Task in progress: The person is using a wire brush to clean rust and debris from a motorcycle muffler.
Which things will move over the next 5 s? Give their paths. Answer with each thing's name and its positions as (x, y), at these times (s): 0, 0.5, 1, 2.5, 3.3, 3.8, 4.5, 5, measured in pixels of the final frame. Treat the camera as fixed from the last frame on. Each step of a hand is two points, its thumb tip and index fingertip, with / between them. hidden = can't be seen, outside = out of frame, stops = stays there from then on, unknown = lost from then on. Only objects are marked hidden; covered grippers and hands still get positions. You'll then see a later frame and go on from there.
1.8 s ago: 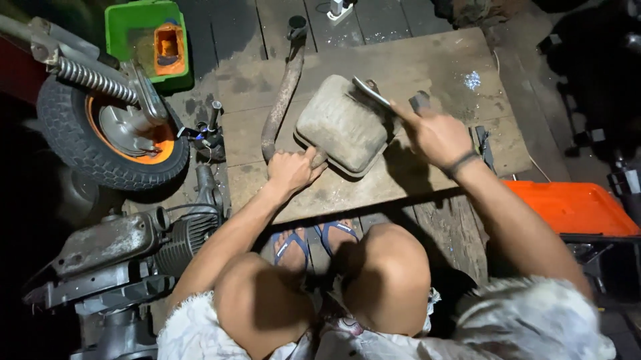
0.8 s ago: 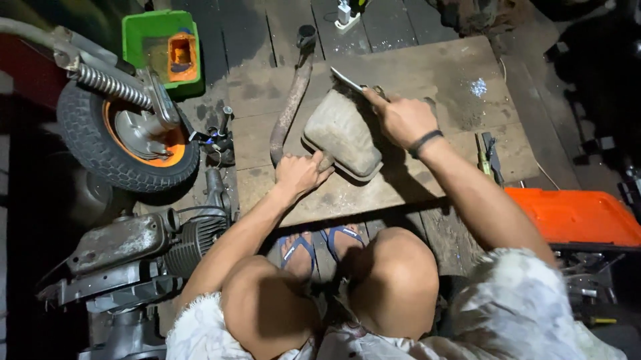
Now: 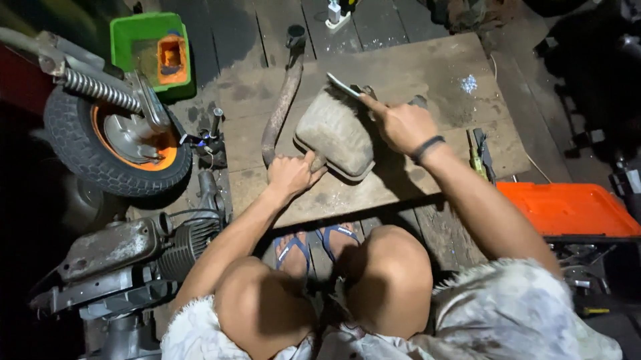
wire brush: (354, 93) (348, 91) (374, 106) (351, 93) (373, 111) (348, 91) (350, 95) (361, 103)
right hand: (380, 116)/(363, 95) (373, 113)/(358, 93) (401, 131)/(386, 114) (377, 116)/(362, 95) (402, 139)/(388, 121) (370, 115)/(357, 93) (373, 122)/(359, 97) (382, 130)/(371, 108)

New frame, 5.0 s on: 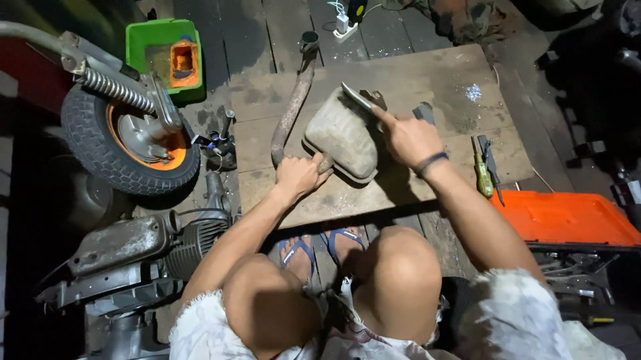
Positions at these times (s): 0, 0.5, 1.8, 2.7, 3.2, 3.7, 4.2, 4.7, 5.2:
wire brush: (366, 103) (389, 117) (387, 120) (357, 98) (454, 88) (451, 109) (444, 97) (360, 96) (343, 96)
right hand: (386, 130)/(375, 108) (417, 143)/(404, 123) (418, 147)/(398, 125) (379, 119)/(366, 103) (452, 118)/(454, 105) (430, 141)/(443, 131) (438, 132)/(446, 125) (386, 124)/(372, 107) (370, 127)/(359, 108)

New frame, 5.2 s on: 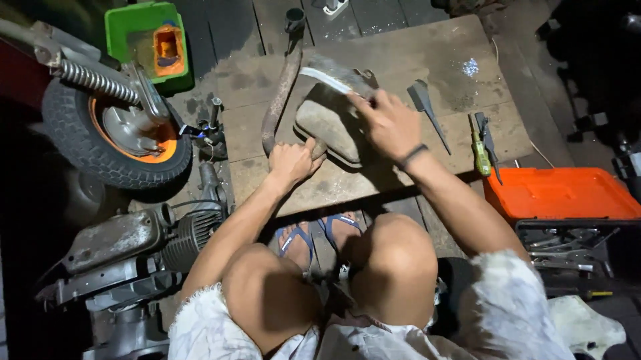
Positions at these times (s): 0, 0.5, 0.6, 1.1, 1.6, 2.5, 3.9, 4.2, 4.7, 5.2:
wire brush: (335, 83) (377, 111) (385, 114) (350, 91) (342, 79) (334, 79) (390, 109) (349, 81) (365, 100) (384, 109)
right hand: (364, 114)/(352, 95) (397, 141)/(388, 120) (407, 141)/(402, 132) (364, 116)/(368, 111) (364, 105)/(359, 93) (354, 104)/(349, 87) (414, 135)/(409, 120) (364, 101)/(362, 89) (385, 123)/(382, 109) (403, 134)/(402, 122)

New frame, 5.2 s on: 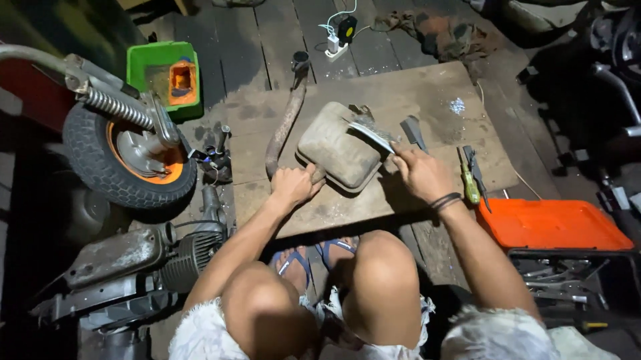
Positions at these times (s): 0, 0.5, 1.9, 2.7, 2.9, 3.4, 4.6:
wire brush: (378, 137) (346, 116) (377, 130) (361, 103) (369, 124) (359, 116) (355, 127)
right hand: (396, 160)/(395, 150) (363, 133)/(365, 128) (394, 151)/(391, 139) (376, 132)/(375, 115) (382, 150)/(381, 133) (373, 140)/(373, 130) (372, 149)/(368, 135)

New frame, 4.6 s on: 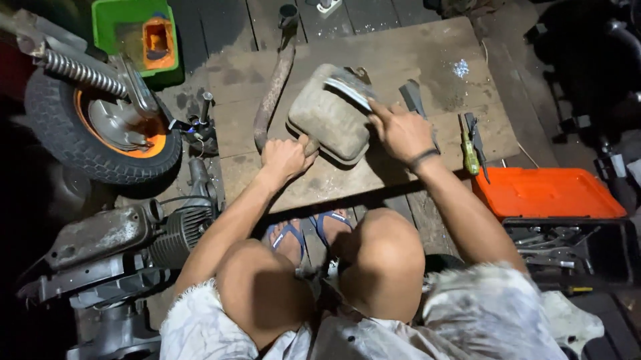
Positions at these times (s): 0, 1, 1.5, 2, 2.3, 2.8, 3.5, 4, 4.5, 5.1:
wire brush: (356, 95) (337, 76) (338, 78) (435, 94) (386, 92) (378, 101) (341, 74) (366, 93) (378, 103) (350, 81)
right hand: (374, 119)/(370, 104) (356, 98)/(353, 86) (362, 101)/(355, 86) (448, 126)/(448, 105) (405, 118)/(404, 99) (403, 127)/(390, 110) (363, 102)/(352, 79) (390, 119)/(382, 102) (407, 128)/(396, 110) (370, 106)/(362, 85)

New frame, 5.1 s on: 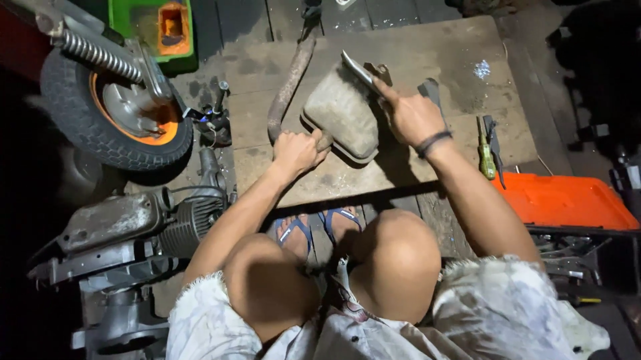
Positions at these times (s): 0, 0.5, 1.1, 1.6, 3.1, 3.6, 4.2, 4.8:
wire brush: (366, 76) (372, 81) (426, 119) (451, 125) (415, 147) (408, 91) (400, 83) (399, 82)
rusty muffler with curved pipe: (340, 112) (340, 111) (347, 112) (349, 109) (353, 95) stops
left hand: (326, 152)/(311, 142) (325, 152)/(310, 143) (327, 153)/(312, 143) (327, 158)/(311, 143) (363, 167)/(345, 153) stops
right hand: (384, 103)/(377, 81) (395, 110)/(385, 91) (450, 146)/(445, 128) (454, 157)/(461, 137) (425, 180)/(426, 158) (415, 131)/(415, 107) (407, 125)/(407, 99) (405, 126)/(406, 102)

